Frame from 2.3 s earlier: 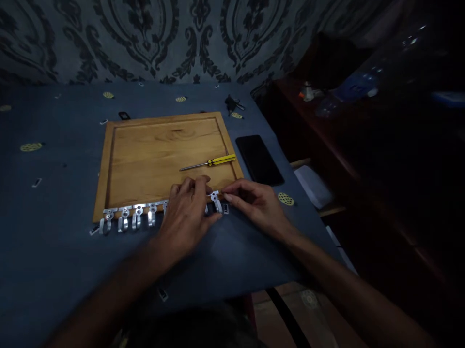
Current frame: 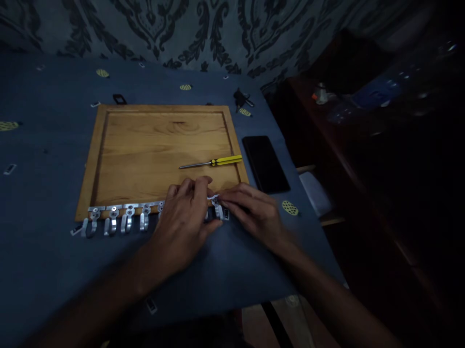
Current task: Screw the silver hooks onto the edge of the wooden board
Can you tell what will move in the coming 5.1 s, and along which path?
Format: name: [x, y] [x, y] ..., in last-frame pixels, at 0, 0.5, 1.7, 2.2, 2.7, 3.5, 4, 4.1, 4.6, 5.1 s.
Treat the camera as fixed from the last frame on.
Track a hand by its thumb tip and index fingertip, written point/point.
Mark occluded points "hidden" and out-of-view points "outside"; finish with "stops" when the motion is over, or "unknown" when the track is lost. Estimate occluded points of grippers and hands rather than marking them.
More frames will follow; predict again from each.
yellow-handled screwdriver: [213, 161] [213, 161] [213, 161] [213, 161] [213, 161] [211, 166] [285, 179] [274, 188] [255, 193] [248, 194]
left hand: [212, 216]/[215, 192] [212, 217]/[215, 192] [212, 217]/[214, 192] [214, 220]/[216, 192] [215, 217]/[216, 182] [213, 217]/[214, 183] [214, 218]/[215, 187] stops
right hand: [223, 203]/[215, 201] [222, 205]/[208, 201] [221, 207]/[215, 198] [221, 204]/[215, 200] [220, 205]/[216, 200] [231, 168]/[221, 162] [341, 162]/[330, 162] [320, 172]/[315, 168] [278, 182]/[276, 170] [255, 186]/[258, 179]

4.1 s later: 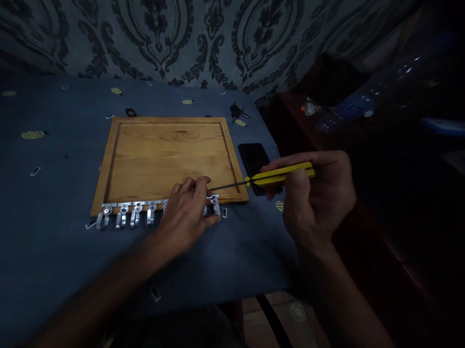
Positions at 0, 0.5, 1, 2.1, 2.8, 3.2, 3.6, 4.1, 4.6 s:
yellow-handled screwdriver: [258, 180] [246, 187] [240, 186] [236, 183] [243, 183] [239, 182] [239, 182] [230, 155] [203, 165]
right hand: [291, 167]/[289, 165] [264, 178]/[263, 169] [245, 180]/[247, 175] [227, 182]/[238, 177] [239, 177]/[256, 182] [232, 180]/[243, 176] [233, 179]/[250, 184] [236, 154]/[243, 153] [204, 163]/[203, 161]

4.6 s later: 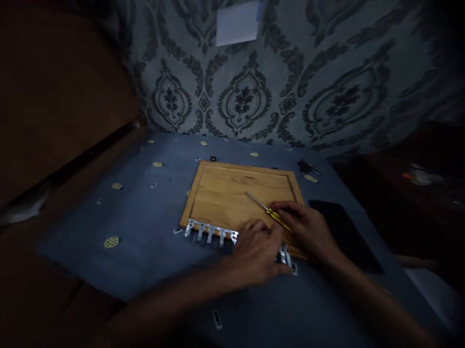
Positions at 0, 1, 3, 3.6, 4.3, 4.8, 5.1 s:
left hand: [292, 273]/[279, 239] [283, 266]/[280, 241] unknown
right hand: [274, 210]/[270, 207] [296, 231]/[290, 227] [163, 185]/[167, 178] [219, 181]/[223, 185] [291, 248]/[288, 247] [289, 250]/[288, 249] [289, 251]/[288, 254]

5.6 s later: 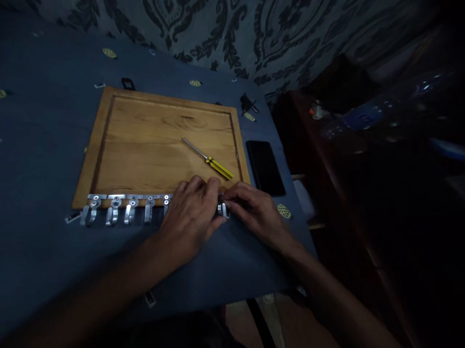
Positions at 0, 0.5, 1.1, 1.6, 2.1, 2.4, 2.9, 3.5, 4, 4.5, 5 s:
yellow-handled screwdriver: [209, 160] [209, 160] [209, 160] [209, 160] [209, 160] [209, 160] [209, 160] [209, 160] [209, 160] [244, 162] [272, 193]
right hand: [224, 201]/[222, 204] [224, 202]/[221, 204] [223, 203]/[223, 204] [224, 203]/[218, 203] [224, 202]/[218, 199] [224, 202]/[221, 198] [226, 203]/[224, 197] [226, 202]/[220, 202] [231, 182]/[230, 168] [275, 168]/[272, 164] [331, 183]/[314, 173]

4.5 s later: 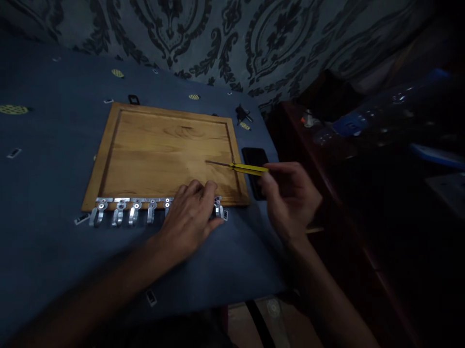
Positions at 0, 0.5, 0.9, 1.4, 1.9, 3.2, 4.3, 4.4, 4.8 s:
yellow-handled screwdriver: [238, 167] [260, 194] [255, 193] [255, 191] hidden [244, 187] [254, 187] [253, 187] [245, 185]
right hand: [265, 172]/[263, 169] [307, 182]/[294, 175] [300, 181]/[286, 173] [299, 179]/[285, 169] unknown

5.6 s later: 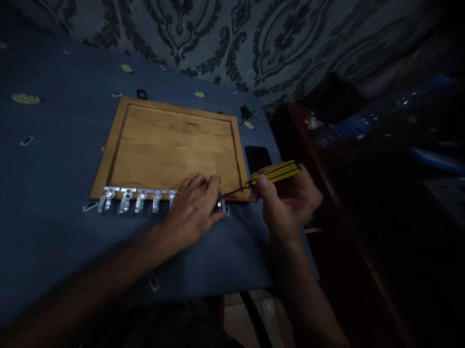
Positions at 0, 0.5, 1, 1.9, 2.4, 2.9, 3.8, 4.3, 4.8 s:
yellow-handled screwdriver: [258, 180] [255, 181] [256, 181] [251, 186] [249, 189] [266, 183] [251, 181] [251, 182] [266, 184]
right hand: [258, 173]/[266, 178] [250, 176]/[261, 182] [253, 176]/[263, 180] [243, 186]/[249, 182] [239, 186]/[250, 186] [264, 176]/[272, 181] [254, 179]/[255, 171] [251, 180]/[253, 172] [270, 174]/[280, 182]

